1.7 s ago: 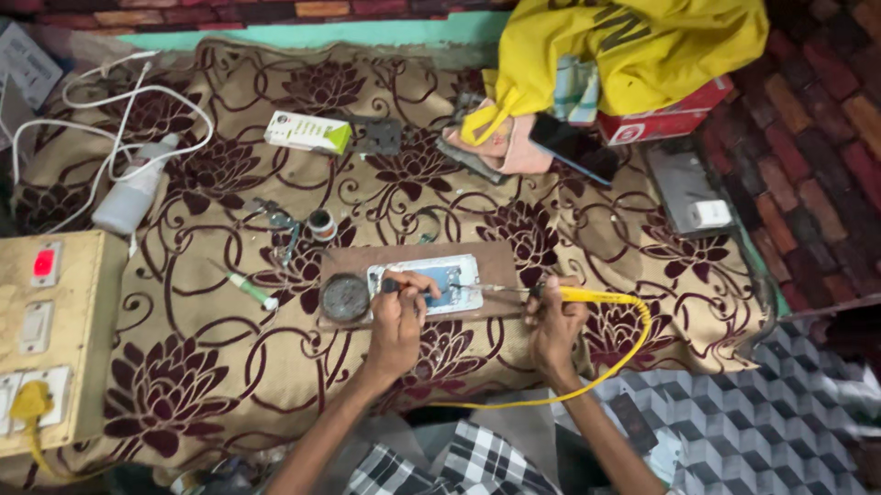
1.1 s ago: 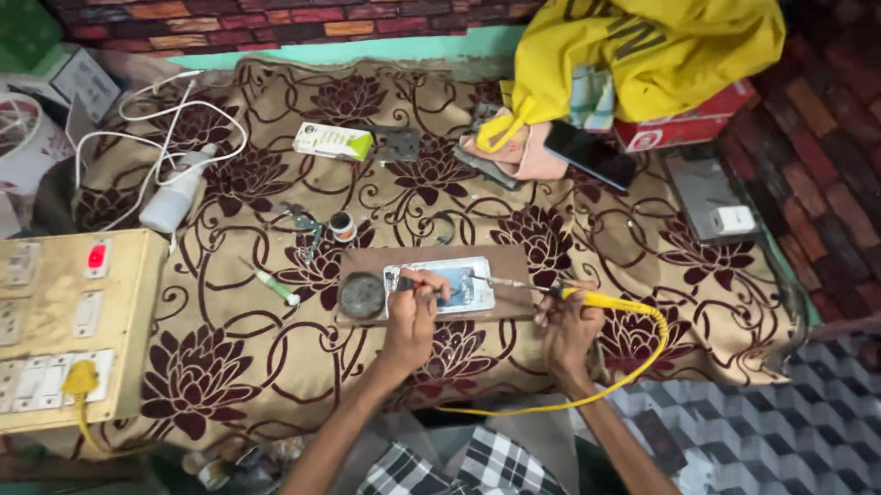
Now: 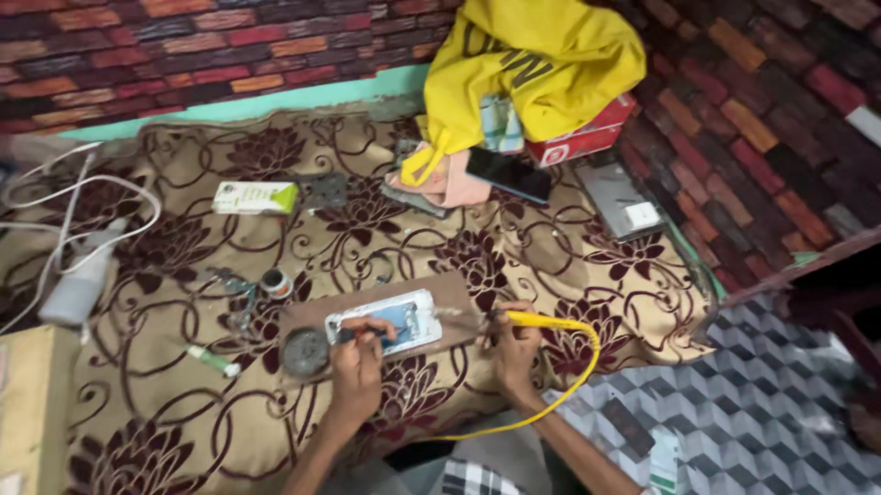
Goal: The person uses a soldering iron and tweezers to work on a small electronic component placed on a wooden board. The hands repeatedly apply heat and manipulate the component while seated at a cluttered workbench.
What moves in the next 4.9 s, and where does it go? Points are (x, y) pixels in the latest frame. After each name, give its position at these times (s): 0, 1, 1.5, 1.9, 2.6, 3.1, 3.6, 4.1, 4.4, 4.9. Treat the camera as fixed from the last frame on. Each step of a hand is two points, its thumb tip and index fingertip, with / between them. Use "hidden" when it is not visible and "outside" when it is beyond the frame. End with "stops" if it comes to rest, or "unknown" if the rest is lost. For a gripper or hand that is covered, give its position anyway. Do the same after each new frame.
yellow soldering iron: (512, 318) (506, 324) (502, 322) (498, 322) (497, 319) (493, 320) (497, 319) (521, 322) (533, 340) (536, 360)
thin screwdriver with black and orange handle: (361, 333) (355, 338) (353, 337) (354, 336) (352, 336) (350, 338) (349, 336) (266, 402) (290, 385) (312, 418)
round grey metal tin: (306, 352) (306, 352) (306, 352) (306, 352) (306, 352) (306, 352) (306, 352) (306, 352) (298, 356) (327, 364)
left hand: (367, 330)/(378, 331) (361, 334)/(373, 329) (360, 336)/(371, 331) (362, 334)/(372, 329) (360, 331)/(368, 330) (358, 334)/(369, 333) (349, 335)/(361, 331) (301, 393)/(266, 377) (336, 372)/(278, 354) (345, 387)/(294, 353)
right hand: (500, 316)/(498, 311) (505, 313)/(503, 316) (500, 312)/(501, 315) (494, 315)/(496, 316) (496, 311)/(496, 314) (492, 311)/(493, 315) (494, 313)/(495, 315) (517, 313)/(513, 307) (538, 334)/(529, 331) (551, 357)/(532, 374)

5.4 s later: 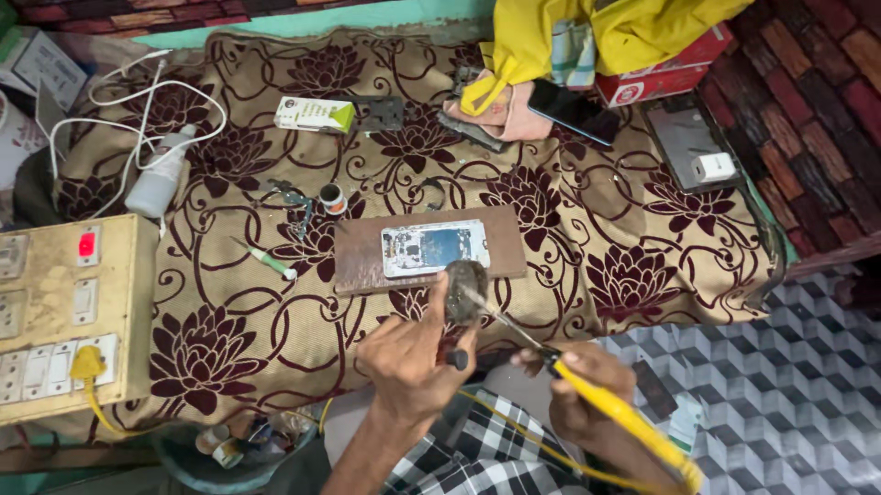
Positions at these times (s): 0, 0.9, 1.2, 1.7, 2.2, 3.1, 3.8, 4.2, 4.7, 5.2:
yellow soldering iron: (567, 374) (555, 361) (548, 347) (531, 347) (600, 265) (570, 233) (561, 244) (561, 241) (575, 227) (562, 236)
thin screwdriver with black and orange handle: (456, 359) (416, 372) (418, 379) (419, 369) (416, 328) (411, 267) (377, 222) (388, 236) (399, 248) (401, 253)
round grey metal tin: (465, 292) (417, 297) (424, 306) (420, 304) (361, 266) (352, 258) stops
left hand: (470, 323)/(439, 272) (428, 320)/(399, 292) (433, 327)/(398, 296) (434, 332)/(386, 301) (390, 278)/(338, 265) (420, 271)/(403, 242) (378, 214)/(394, 216) (390, 230)/(403, 229) (400, 242)/(411, 242) (409, 248)/(414, 237)
right hand: (561, 379)/(574, 351) (557, 354)/(560, 345) (552, 363)/(555, 339) (528, 344)/(531, 337) (614, 267)/(601, 252) (591, 233)/(573, 228) (585, 243)/(560, 236) (565, 236)/(558, 229) (591, 226)/(582, 228) (572, 221)/(559, 230)

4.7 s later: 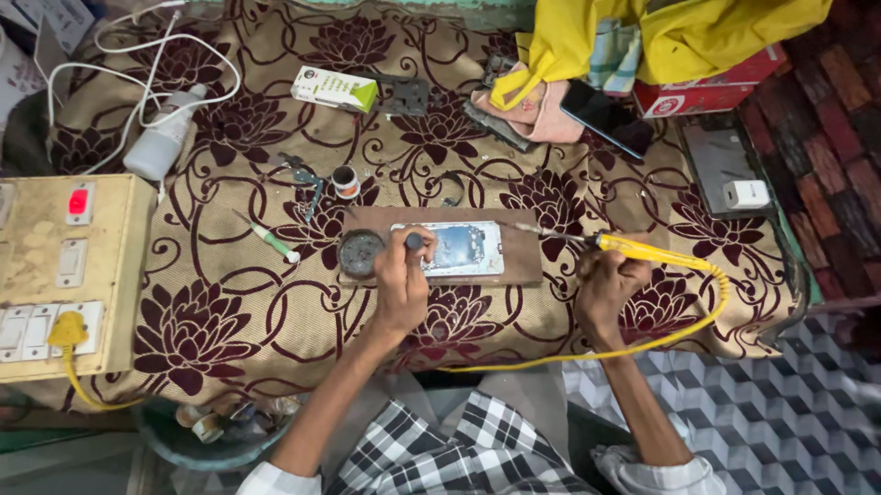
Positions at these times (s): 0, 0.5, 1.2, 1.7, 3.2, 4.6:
yellow soldering iron: (603, 242) (586, 248) (580, 251) (580, 259) stops
thin screwdriver with black and orange handle: (417, 246) (420, 253) (426, 265) (429, 269) (411, 261) (423, 265)
left hand: (419, 240)/(429, 241) (430, 249)/(435, 237) (428, 256)/(440, 256) (432, 258)/(441, 258) (417, 256)/(428, 250) (426, 259)/(433, 257)
right hand: (622, 244)/(609, 243) (599, 234)/(583, 242) (591, 236)/(577, 249) (587, 243)/(584, 261) (582, 249)/(580, 264) (581, 248)/(579, 264)

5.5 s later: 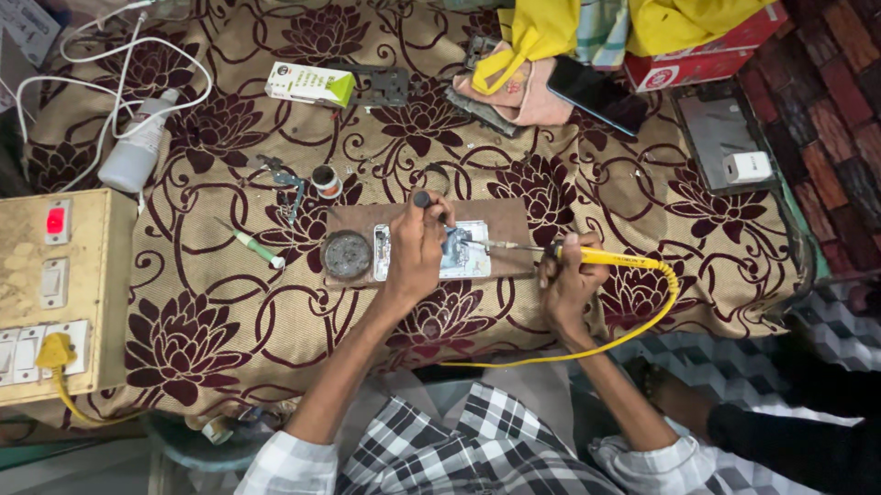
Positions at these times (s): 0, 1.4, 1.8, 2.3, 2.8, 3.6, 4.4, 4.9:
yellow soldering iron: (564, 253) (567, 244) (574, 241) (573, 234) stops
thin screwdriver with black and orange handle: (432, 212) (402, 211) (479, 251) (421, 268) (348, 237) (387, 200) (442, 174) (442, 179)
left hand: (432, 204)/(449, 215) (391, 202)/(420, 209) (446, 237)/(467, 244) (378, 289)/(382, 279) (335, 230)/(361, 232) (389, 197)/(407, 198) (444, 165)/(456, 170) (445, 172)/(454, 181)
right hand: (573, 236)/(568, 254) (574, 230)/(570, 249) (586, 227)/(580, 244) (585, 222)/(580, 237) (580, 224)/(575, 241) (573, 223)/(570, 246) (576, 222)/(571, 243) (578, 218)/(574, 239)

